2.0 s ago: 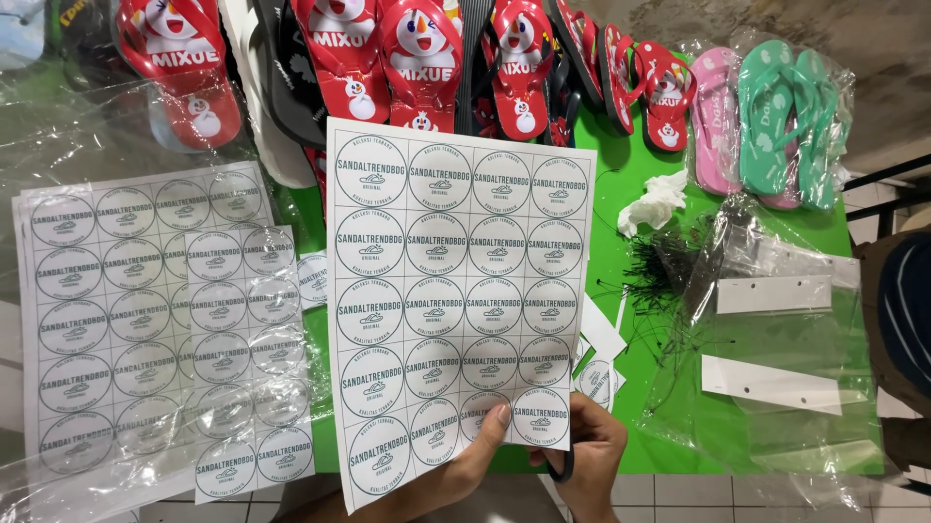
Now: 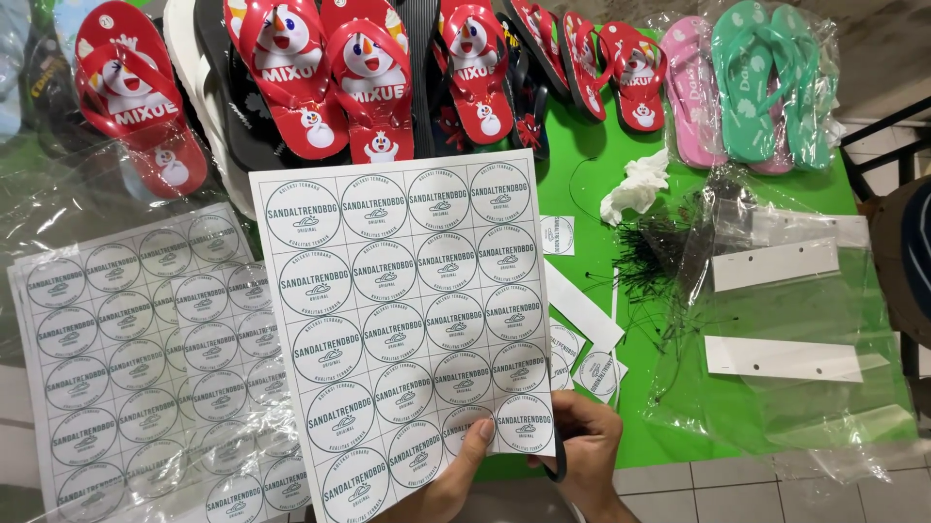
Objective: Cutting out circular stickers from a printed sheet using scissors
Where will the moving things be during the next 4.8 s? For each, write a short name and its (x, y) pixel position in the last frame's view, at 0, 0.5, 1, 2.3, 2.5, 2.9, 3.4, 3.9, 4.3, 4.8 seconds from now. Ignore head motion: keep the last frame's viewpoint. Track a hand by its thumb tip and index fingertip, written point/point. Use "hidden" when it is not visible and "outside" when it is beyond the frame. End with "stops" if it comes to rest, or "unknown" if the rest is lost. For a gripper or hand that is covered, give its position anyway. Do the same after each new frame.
white sheet of round printed stickers: (413, 337) (431, 358) (463, 394) (434, 369) stops
black-handled scissors: (557, 452) (591, 486) (620, 444) (596, 400) (593, 401) (596, 399) (595, 401) (598, 398) (597, 397) (591, 396)
right hand: (516, 431)/(526, 410) (556, 438)/(566, 416) (568, 442)/(580, 425) (582, 429)/(576, 410) (579, 428)/(571, 402) (588, 428)/(572, 400) (583, 425)/(567, 399) (593, 427)/(570, 394) (586, 421)/(568, 390) (566, 420)/(561, 389)

